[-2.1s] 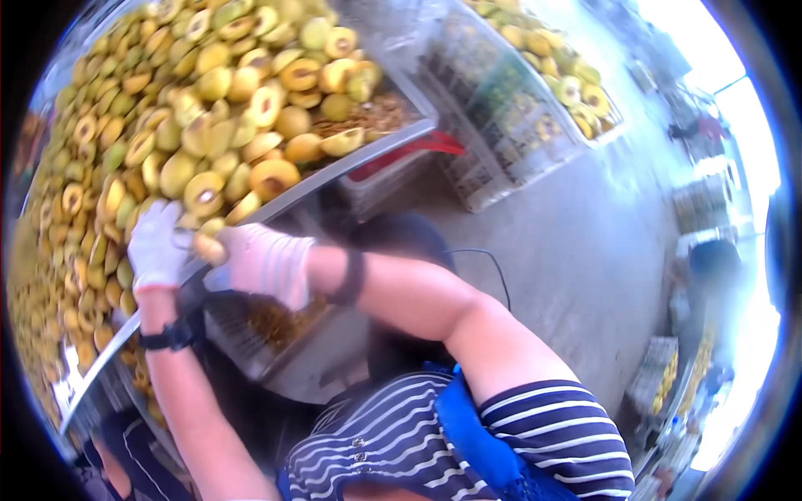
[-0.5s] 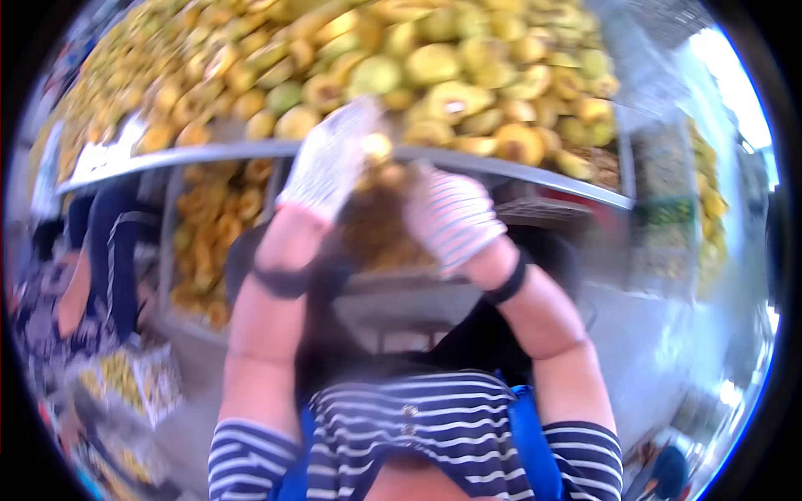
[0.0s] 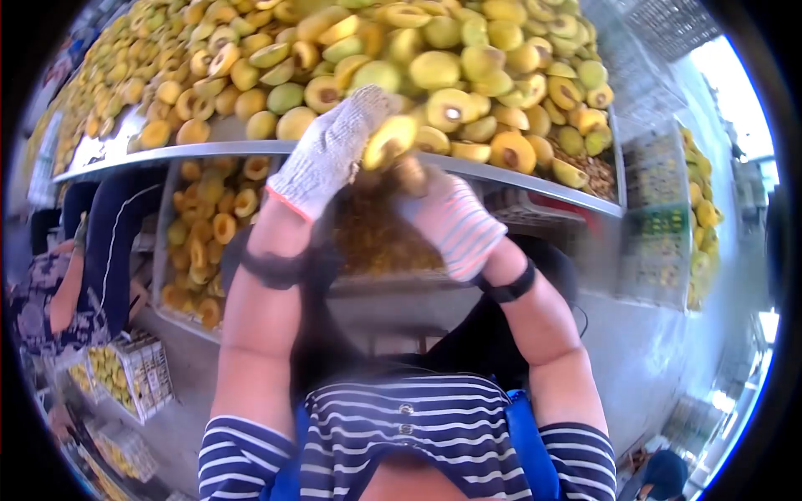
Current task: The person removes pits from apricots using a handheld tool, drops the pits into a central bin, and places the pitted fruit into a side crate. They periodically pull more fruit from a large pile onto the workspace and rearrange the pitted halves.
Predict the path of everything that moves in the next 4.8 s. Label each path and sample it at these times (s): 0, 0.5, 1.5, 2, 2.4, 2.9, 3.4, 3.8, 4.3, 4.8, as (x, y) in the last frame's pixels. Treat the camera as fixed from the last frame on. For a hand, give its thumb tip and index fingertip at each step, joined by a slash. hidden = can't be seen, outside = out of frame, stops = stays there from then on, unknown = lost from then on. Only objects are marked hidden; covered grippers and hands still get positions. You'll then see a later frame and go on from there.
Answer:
wooden-handled pitting tool: (411, 174) (387, 181) (411, 207) (427, 166) (418, 142) (367, 165) (366, 198) (367, 181) (392, 221) (435, 215)
yellow apricot half: (390, 142) (387, 147) (251, 170) hidden hidden hidden hidden hidden hidden hidden
yellow apricot half: (323, 93) (323, 93) (323, 93) (333, 100) (341, 107) (335, 150) (341, 172) (371, 150) (279, 161) hidden
left hand: (382, 121)/(392, 97) (378, 100)/(401, 111) (210, 130)/(257, 129) (338, 93)/(310, 75) (349, 101)/(339, 84) (311, 93)/(333, 106) (358, 110)/(372, 135) (367, 112)/(375, 112) (240, 106)/(288, 122) (327, 112)/(305, 87)
right hand: (412, 199)/(405, 188) (368, 218)/(380, 231) (410, 246)/(419, 235) (408, 196)/(416, 190) (387, 177)/(401, 161) (357, 194)/(377, 159) (367, 230)/(360, 227) (350, 221)/(364, 231) (397, 260)/(407, 240) (455, 228)/(465, 217)

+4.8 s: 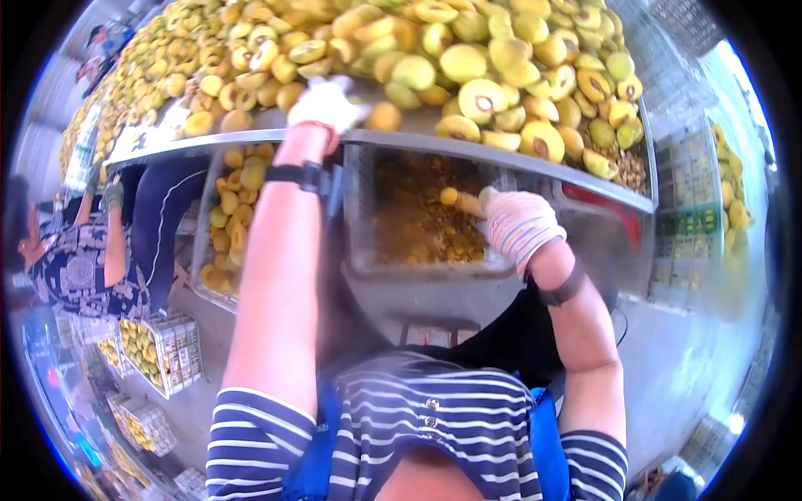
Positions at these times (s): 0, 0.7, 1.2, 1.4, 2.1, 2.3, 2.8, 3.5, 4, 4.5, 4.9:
wooden-handled pitting tool: (466, 202) (473, 191) (435, 154) (435, 165) (438, 166) (431, 179) (456, 206) (480, 213) (486, 245) (468, 176) (433, 146)
pale yellow apricot half: hidden (352, 105) (416, 132) (418, 140) (430, 136) (431, 149) (427, 170) (442, 168) hidden hidden hidden
orange-yellow apricot half: (383, 118) (383, 118) (383, 118) (383, 118) (383, 118) (383, 118) (383, 118) (383, 118) (383, 118) (362, 92) (404, 131)
left hand: (363, 103)/(342, 81) (304, 63)/(370, 76) (404, 102)/(418, 94) (416, 117)/(427, 109) (435, 110)/(438, 108) (425, 111)/(436, 110) (410, 98)/(445, 130) (422, 126)/(451, 118) (257, 144)/(220, 128) (358, 69)/(374, 73) (382, 92)/(414, 100)
right hand: (485, 215)/(495, 205) (465, 226)/(476, 197) (424, 195)/(427, 173) (412, 195)/(420, 180) (419, 199)/(419, 200) (415, 209)/(417, 211) (447, 246)/(452, 240) (469, 260)/(470, 250) (508, 260)/(504, 248) (454, 204)/(467, 184) (426, 193)/(426, 166)

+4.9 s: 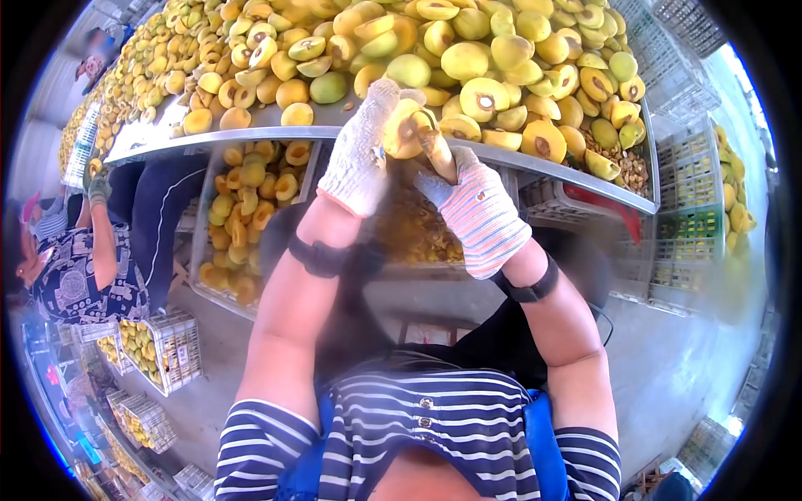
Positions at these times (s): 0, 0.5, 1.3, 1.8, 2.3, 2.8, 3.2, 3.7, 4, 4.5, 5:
wooden-handled pitting tool: (434, 145) (455, 120) (427, 151) (421, 166) (417, 181) (457, 210) (465, 167) (413, 159) (405, 159) (423, 195) (435, 203)
orange-yellow apricot half: (403, 129) (405, 129) (407, 130) (414, 133) (423, 154) hidden hidden hidden hidden hidden hidden
yellow apricot half: (371, 79) (371, 79) (371, 79) (371, 79) (371, 79) (371, 79) (371, 95) (371, 128) (383, 136) (397, 142) hidden
small yellow apricot half: (297, 116) (297, 116) (297, 116) (297, 116) (297, 116) (297, 116) (297, 116) (297, 116) (297, 116) (297, 116) (292, 92)
left hand: (381, 89)/(414, 98) (438, 141)/(442, 119) (395, 104)/(412, 100) (418, 114)/(420, 112) (418, 111)/(436, 118) (263, 121)/(251, 119) (368, 72)/(347, 57) (344, 90)/(380, 83) (376, 96)/(407, 101) (387, 94)/(420, 112) (312, 111)/(281, 97)
right hand: (426, 192)/(426, 165) (429, 144)/(439, 131) (416, 188)/(424, 167) (404, 196)/(400, 195) (403, 207)/(409, 220) (448, 243)/(458, 237) (450, 195)/(459, 195) (394, 190)/(397, 174) (390, 191)/(389, 175) (420, 234)/(431, 234) (438, 226)/(453, 203)

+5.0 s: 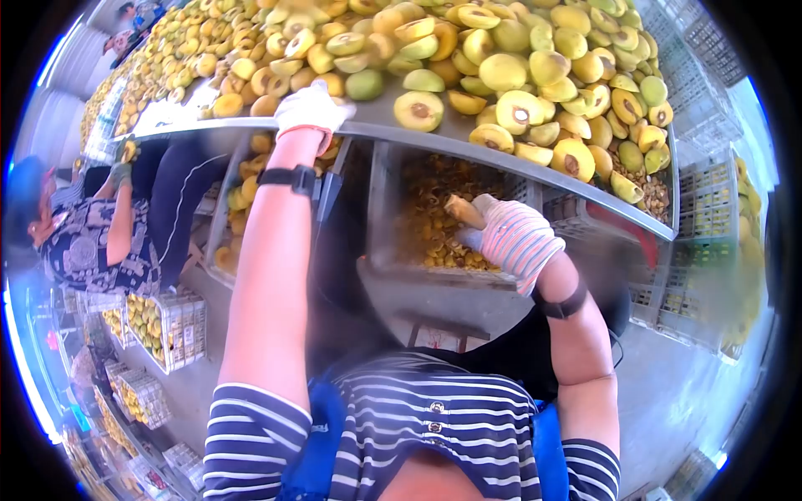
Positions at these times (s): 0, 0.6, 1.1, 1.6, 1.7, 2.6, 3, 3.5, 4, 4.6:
wooden-handled pitting tool: (464, 210) (447, 153) (443, 165) (438, 163) (436, 163) (482, 218) (484, 199) (471, 150) (446, 149) (440, 163)
small yellow apricot half: (328, 85) (404, 129) (428, 134) (442, 132) (441, 132) hidden hidden hidden hidden hidden
yellow-green apricot half: (419, 110) (419, 110) (419, 110) (419, 110) (419, 110) (420, 108) (397, 94) (413, 109) (434, 122) (440, 137)
left hand: (348, 107)/(317, 89) (382, 79)/(428, 92) (420, 91)/(439, 102) (435, 88)/(452, 97) (427, 88)/(447, 98) (429, 114)/(393, 86) (386, 83)/(392, 71) (391, 81)/(414, 75) (411, 91)/(423, 92) (439, 103)/(435, 94)
right hand: (465, 233)/(481, 212) (439, 193)/(416, 173) (427, 191)/(422, 186) (417, 192)/(414, 187) (414, 191)/(417, 194) (501, 235)/(509, 226) (503, 227)/(503, 204) (464, 187)/(447, 173) (427, 184)/(438, 171) (413, 207)/(414, 197)

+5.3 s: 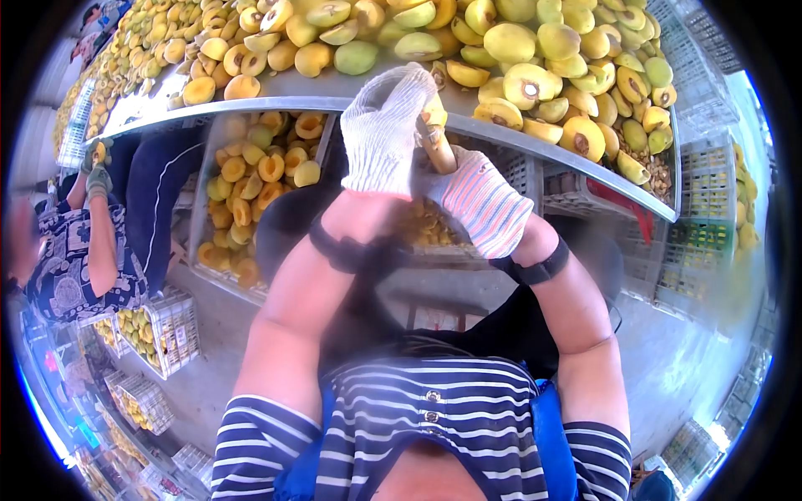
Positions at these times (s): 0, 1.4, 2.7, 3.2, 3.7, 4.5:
wooden-handled pitting tool: (437, 145) (433, 177) (498, 211) (544, 193) (516, 155) (449, 120)
pale yellow-green apricot half: (417, 46) (417, 46) (417, 46) (417, 46) (426, 70) (418, 87)
left hand: (423, 76)/(425, 73) (474, 140)/(468, 123) (453, 80)/(439, 59) (480, 129)/(469, 100) (434, 65)/(411, 49) (385, 44)/(423, 45)
right hand: (409, 178)/(409, 177) (400, 205)/(399, 193) (530, 226)/(530, 221) (537, 205)/(547, 193) (501, 175)/(516, 157) (423, 155)/(425, 140)

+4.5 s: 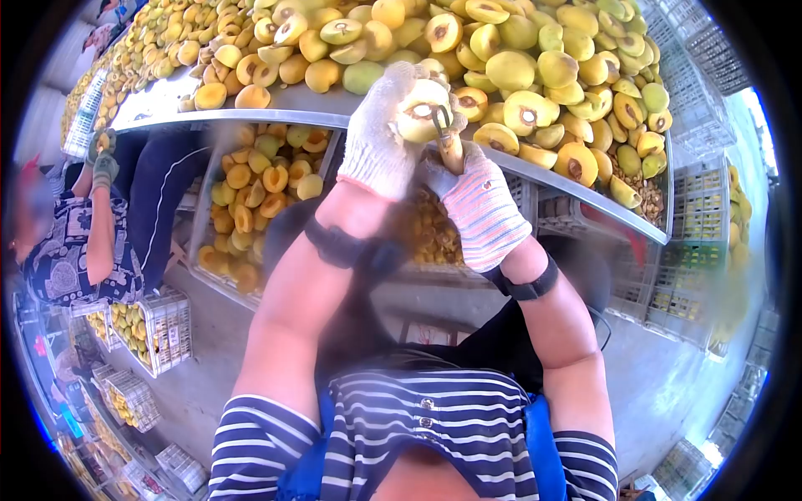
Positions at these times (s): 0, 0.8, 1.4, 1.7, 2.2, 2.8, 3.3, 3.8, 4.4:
wooden-handled pitting tool: (449, 143) (441, 143) (431, 157) (421, 178) (471, 211) (493, 245) (487, 202) (465, 114) (442, 150)
pale yellow-green apricot half: (421, 111) (432, 110) (434, 135) (437, 148) (411, 148) hidden hidden hidden hidden
green apricot half: (363, 78) (363, 78) (363, 78) (363, 78) (363, 78) (366, 77) (370, 76) (427, 108) (403, 124)
left hand: (393, 69)/(428, 71) (408, 82)/(425, 77) (435, 88)/(437, 90) (444, 123)/(454, 116) (417, 99)/(439, 110) (377, 73)/(361, 62) (340, 47)/(371, 47) (432, 117)/(430, 81) (401, 111)/(403, 88)
right hand: (422, 175)/(425, 162) (422, 162)/(423, 151) (403, 188)/(402, 188) (407, 217)/(400, 217) (460, 255)/(464, 243) (507, 263)/(511, 250) (489, 234)/(482, 209) (425, 147)/(435, 128) (431, 167)/(449, 142)

